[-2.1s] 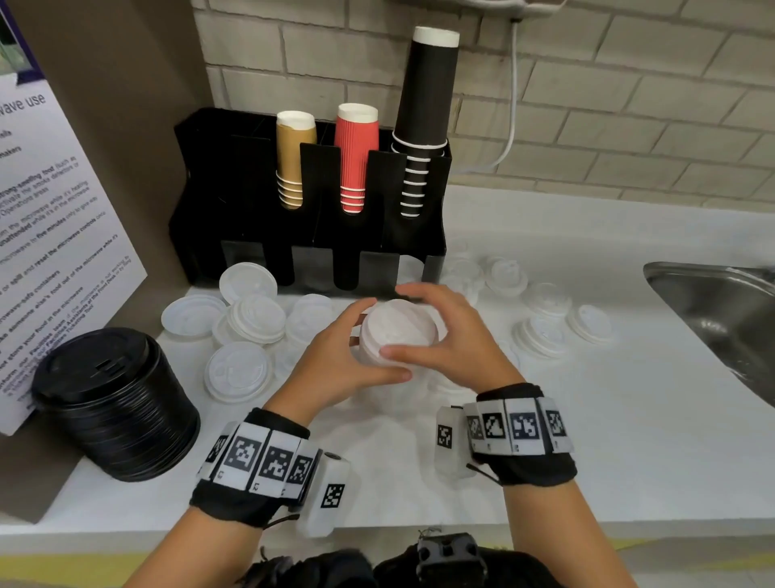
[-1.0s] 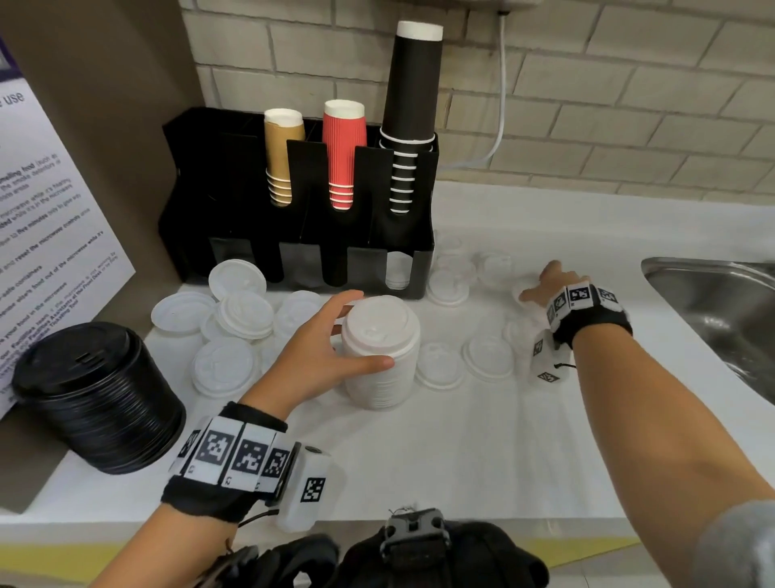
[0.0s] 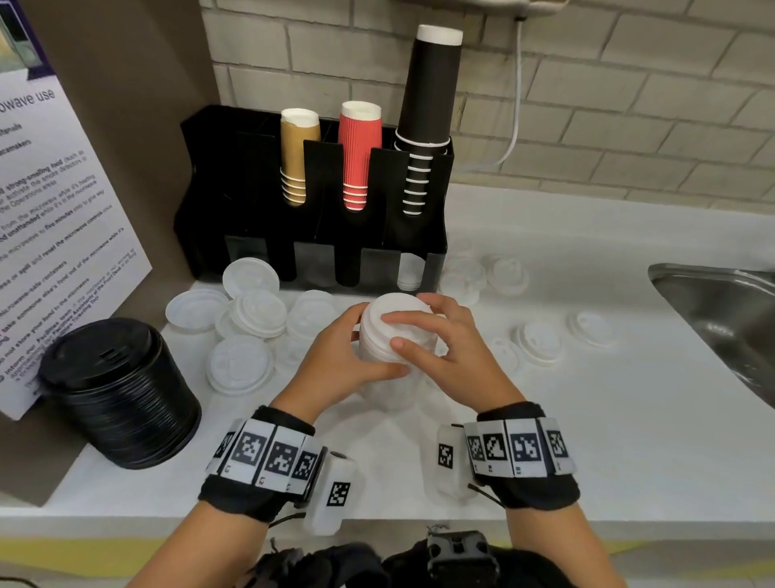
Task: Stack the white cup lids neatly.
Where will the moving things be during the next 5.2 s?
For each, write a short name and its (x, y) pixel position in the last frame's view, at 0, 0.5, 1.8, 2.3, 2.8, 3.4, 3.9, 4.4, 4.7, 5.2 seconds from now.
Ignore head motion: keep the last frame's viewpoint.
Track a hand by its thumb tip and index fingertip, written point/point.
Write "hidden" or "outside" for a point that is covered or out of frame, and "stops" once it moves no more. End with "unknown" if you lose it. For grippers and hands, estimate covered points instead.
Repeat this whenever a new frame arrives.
white cup lid: (459, 289) (459, 289) (459, 289) (465, 287) (439, 250) (400, 312) stops
left hand: (410, 366)/(389, 309) (410, 370)/(387, 311) (406, 355)/(386, 296) (406, 359)/(386, 295) (408, 365)/(386, 296) (410, 363)/(388, 299) (412, 358)/(400, 285) (394, 291)/(403, 292) stops
right hand: (392, 344)/(384, 320) (385, 350)/(377, 322) (462, 298)/(468, 271) (450, 290)/(469, 273) (441, 247)/(432, 238) (390, 331)/(383, 303) (395, 341)/(395, 298) (455, 254)/(462, 237) (455, 264)/(453, 245) (458, 257)/(458, 250)

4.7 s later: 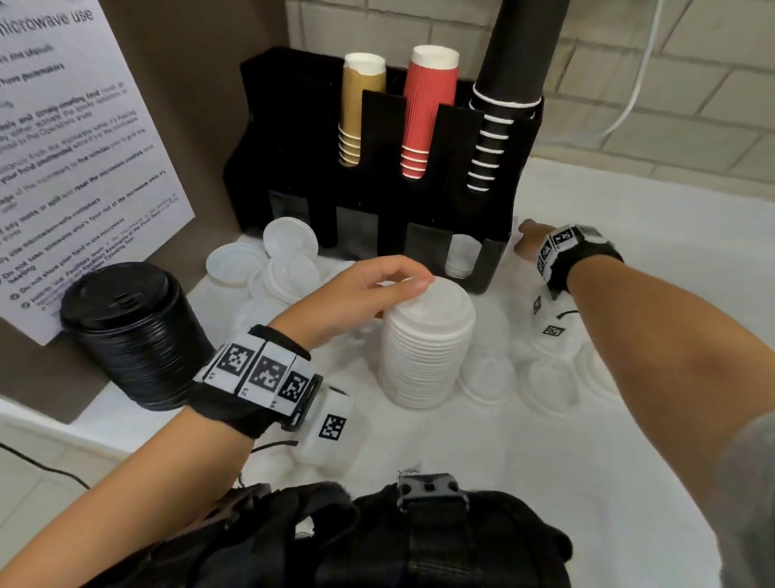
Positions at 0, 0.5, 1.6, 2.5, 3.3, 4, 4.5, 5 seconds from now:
white cup lid: hidden hidden (584, 275) (545, 284) (594, 184) (456, 302) (436, 298) (434, 304)
left hand: (423, 279)/(437, 281) (427, 283)/(442, 282) (424, 288)/(440, 284) (426, 289)/(441, 284) (436, 347)/(428, 269) (437, 358)/(428, 278) (437, 356)/(424, 284) (386, 266)/(393, 292)
right hand: (520, 255)/(523, 232) (526, 247)/(528, 239) (554, 291)/(567, 253) (524, 284)/(528, 255) (603, 176)/(632, 154) (448, 299)/(458, 275) (406, 319)/(412, 292) (480, 295)/(474, 304)

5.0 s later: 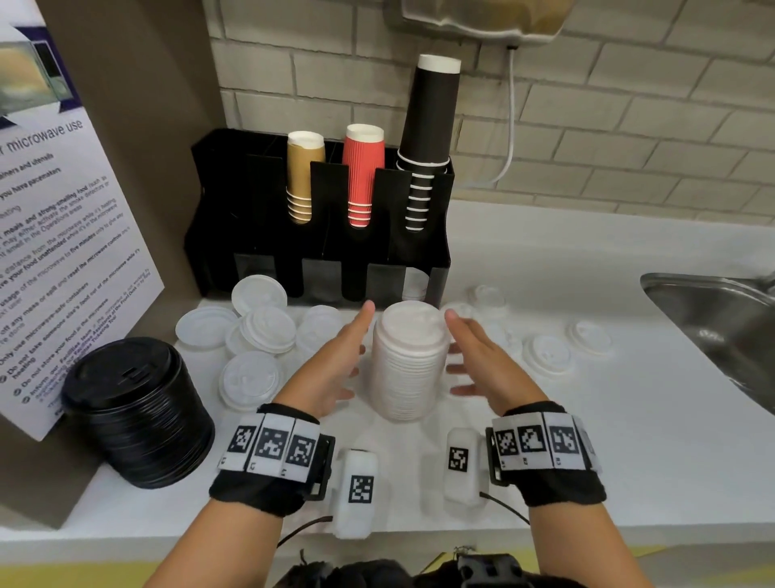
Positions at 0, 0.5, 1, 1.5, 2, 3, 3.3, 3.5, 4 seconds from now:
tall stack of white lids: (408, 361) (407, 361) (388, 319) (246, 256) (201, 231) (220, 220) (237, 227) (240, 238) (215, 300)
white cup lid: (411, 325) (408, 319) (392, 277) (236, 203) (187, 181) (207, 167) (225, 175) (232, 187) (205, 252)
white cup lid: (251, 381) (251, 381) (251, 381) (269, 386) (288, 393) (388, 381) stops
white cup lid: (269, 330) (269, 330) (269, 330) (269, 330) (269, 330) (338, 357) (332, 351) stops
left hand: (369, 301)/(369, 324) (382, 310)/(388, 357) (360, 277)/(393, 294) (187, 213)/(261, 228) (136, 193)/(224, 206) (159, 178)/(231, 200) (181, 191)/(244, 210) (184, 193)/(237, 211) (199, 254)/(195, 237)
right hand: (448, 310)/(440, 320) (432, 319)/(420, 342) (421, 288)/(404, 306) (320, 329)/(316, 316) (309, 402)/(282, 399) (304, 363)/(304, 348) (287, 291)/(284, 232) (275, 292)/(266, 243) (250, 340)/(242, 295)

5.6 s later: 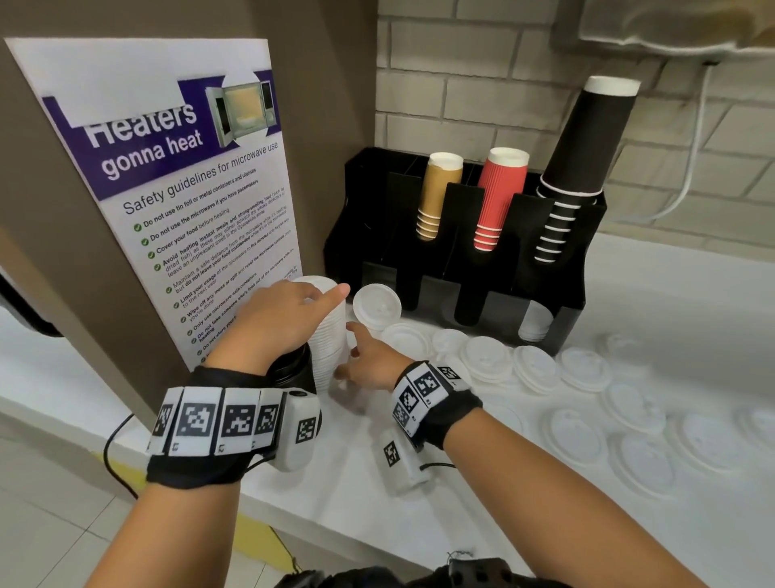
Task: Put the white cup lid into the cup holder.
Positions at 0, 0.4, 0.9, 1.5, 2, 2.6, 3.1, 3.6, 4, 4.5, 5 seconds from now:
tall stack of white lids: (325, 333) (310, 320) stops
small bunch of white lids: (535, 321) (534, 312) (534, 303) (533, 295) (443, 317) (435, 344) (369, 296) (374, 309) (402, 314) (431, 336) (434, 342)
white cup lid: (377, 306) (377, 306) (377, 306) (377, 306) (377, 306) (377, 306) (390, 298) (384, 276) (416, 311) (444, 333) (448, 340)
left hand: (344, 281)/(327, 295) (402, 264)/(406, 267) (417, 315)/(429, 318) (415, 320)/(427, 322) (436, 286)/(454, 276) (425, 302)/(457, 310) (361, 266)/(366, 263) (374, 280)/(363, 278) (391, 291)/(393, 284) (424, 301)/(437, 297) (434, 309)/(444, 301)
right hand: (331, 375)/(347, 323) (504, 241)/(510, 245) unknown

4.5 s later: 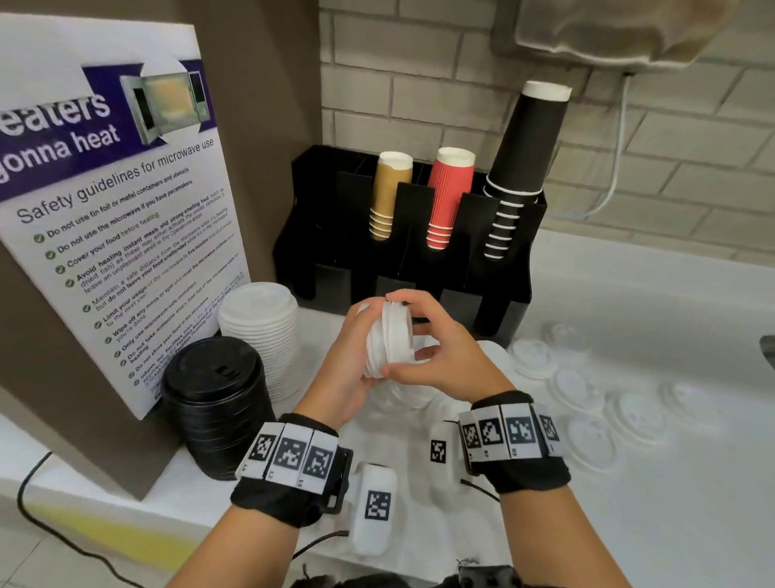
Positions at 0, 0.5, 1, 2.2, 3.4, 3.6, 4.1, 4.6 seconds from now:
small bunch of white lids: (387, 339) (390, 346) (394, 344) (361, 341) (354, 337) (351, 340) (372, 345) (347, 329)
white cup lid: hidden hidden hidden (417, 332) (372, 336) (370, 338) hidden hidden
white cup lid: hidden hidden hidden (406, 388) (404, 372) (415, 339) (394, 344) (368, 328)
left hand: (379, 303)/(392, 298) (389, 312)/(399, 302) (393, 306)/(406, 301) (375, 313)/(368, 303) (362, 312)/(355, 300) (363, 312)/(356, 301) (379, 314)/(381, 306) (360, 306)/(348, 292)
right hand: (379, 370)/(386, 299) (380, 376)/(386, 305) (388, 375)/(392, 300) (414, 356)/(413, 298) (408, 404)/(391, 347) (406, 369)/(405, 309) (390, 368)/(389, 307) (397, 336)/(392, 340)

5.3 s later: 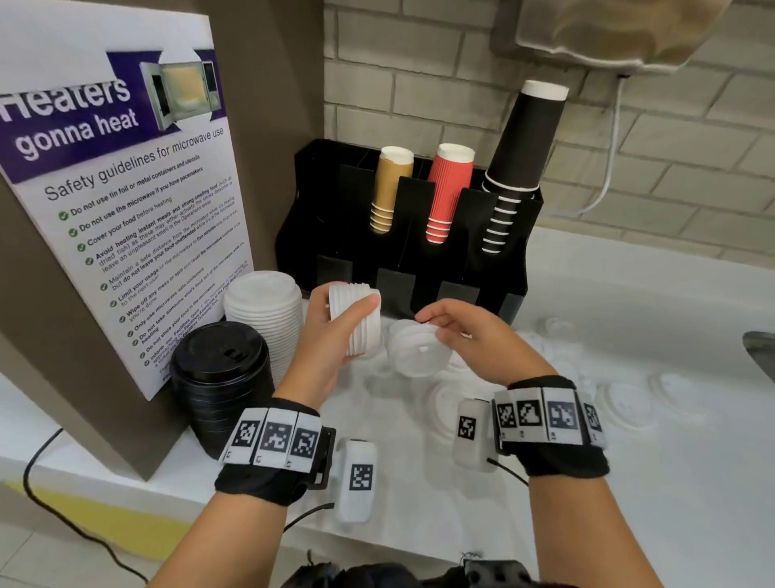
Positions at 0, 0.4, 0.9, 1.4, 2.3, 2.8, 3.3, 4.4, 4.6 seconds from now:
small bunch of white lids: (355, 319) (392, 353) (383, 348) (392, 341) (386, 335) (338, 275) (323, 281) (393, 321) (394, 318)
white cup lid: (419, 348) (428, 360) (411, 350) (421, 339) (413, 333) (365, 268) (351, 275) hidden hidden
white cup lid: hidden hidden hidden hidden hidden (355, 339) (358, 343) (419, 319) (421, 316)
left hand: (372, 296)/(351, 282) (409, 338)/(401, 324) (393, 323)/(396, 320) (402, 318)/(397, 309) (406, 315)/(394, 301) (348, 256)/(334, 243) (337, 262)/(320, 245) (403, 303)/(397, 291) (412, 301)/(395, 290)
right hand: (436, 329)/(416, 321) (441, 326)/(419, 315) (397, 361)/(398, 308) (396, 370)/(406, 302) (395, 362)/(402, 293) (351, 350)/(352, 323) (373, 343)/(367, 339) (421, 328)/(417, 279) (418, 325)/(415, 279)

